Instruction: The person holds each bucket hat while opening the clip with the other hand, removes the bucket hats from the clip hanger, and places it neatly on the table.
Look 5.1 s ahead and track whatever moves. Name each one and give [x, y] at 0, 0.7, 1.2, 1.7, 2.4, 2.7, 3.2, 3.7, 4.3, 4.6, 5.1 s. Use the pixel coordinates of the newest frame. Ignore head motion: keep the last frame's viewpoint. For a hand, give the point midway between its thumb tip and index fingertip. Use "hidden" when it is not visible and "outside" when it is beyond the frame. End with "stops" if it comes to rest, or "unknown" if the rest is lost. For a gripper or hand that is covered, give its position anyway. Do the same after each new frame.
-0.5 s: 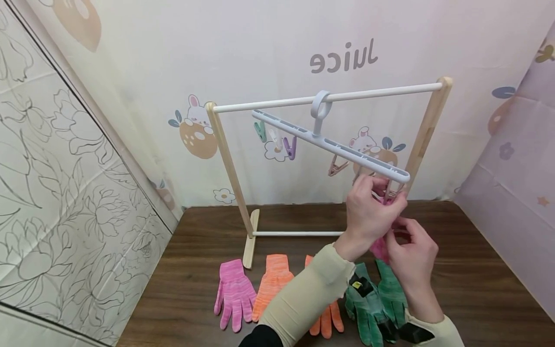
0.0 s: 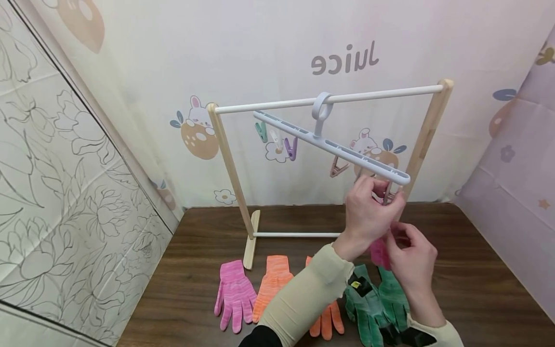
pink knit glove: [380, 251] [388, 247] [395, 251] [411, 263] [432, 279] [436, 288] [437, 294] [438, 298] stops
left hand: [406, 190] [406, 191] [407, 191] [407, 192] [404, 192] [404, 193] [406, 192] [406, 190] [391, 197] [377, 210] unknown
right hand: [400, 228] [410, 233] [420, 239] [434, 249] [454, 261] [453, 268] [457, 275] [463, 279] [465, 273] [458, 264] unknown

